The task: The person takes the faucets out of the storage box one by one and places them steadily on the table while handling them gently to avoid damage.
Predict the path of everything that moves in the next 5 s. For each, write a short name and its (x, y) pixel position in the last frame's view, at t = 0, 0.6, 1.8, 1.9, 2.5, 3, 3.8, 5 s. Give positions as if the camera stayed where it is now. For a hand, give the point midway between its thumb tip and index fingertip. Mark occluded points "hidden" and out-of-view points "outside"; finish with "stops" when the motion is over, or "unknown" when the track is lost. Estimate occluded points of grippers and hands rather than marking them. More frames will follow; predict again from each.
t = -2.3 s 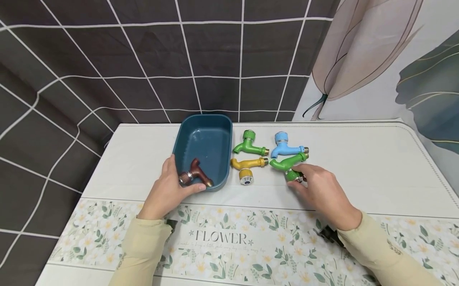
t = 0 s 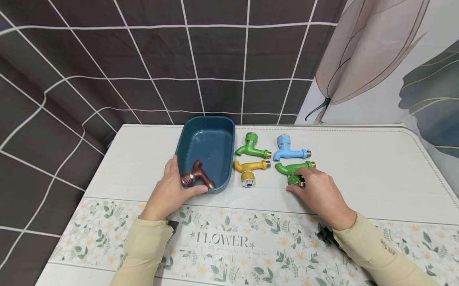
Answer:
right hand: (295, 182) (295, 182) (288, 175) (286, 173) (273, 170) (262, 170) (244, 168) (225, 167)

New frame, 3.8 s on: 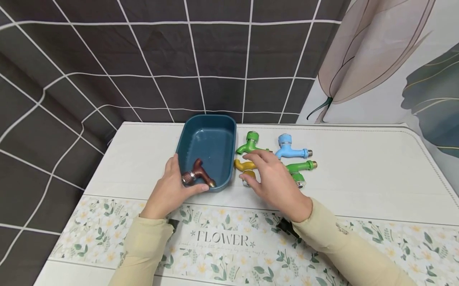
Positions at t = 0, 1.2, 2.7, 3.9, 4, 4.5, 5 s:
right hand: (245, 167) (226, 166) (212, 167) (202, 172) (202, 173) (202, 176) (201, 178)

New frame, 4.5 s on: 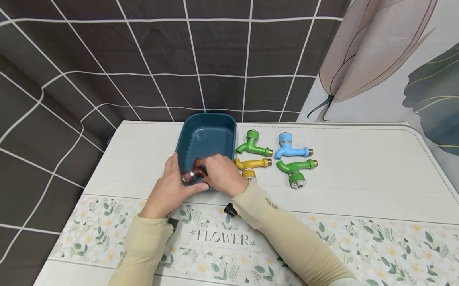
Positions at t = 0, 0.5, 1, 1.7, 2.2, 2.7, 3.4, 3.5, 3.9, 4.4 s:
reddish-brown faucet: (197, 172) (197, 172) (196, 171) (194, 169) (194, 167) (195, 165) (197, 162) (198, 161) (201, 160) (205, 158)
right hand: (202, 175) (201, 177) (202, 175) (202, 169) (203, 167) (205, 165) (208, 164) (208, 164) (212, 163) (216, 162)

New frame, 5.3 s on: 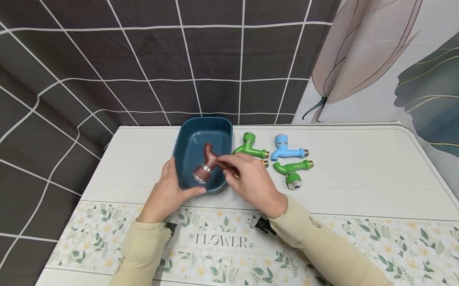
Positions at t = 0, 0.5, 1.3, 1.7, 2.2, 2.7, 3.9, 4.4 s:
reddish-brown faucet: (212, 161) (218, 164) (236, 169) (246, 171) (256, 173) (262, 178) (264, 185) (264, 184)
right hand: (224, 165) (231, 168) (249, 173) (259, 175) (270, 178) (276, 183) (276, 190) (276, 190)

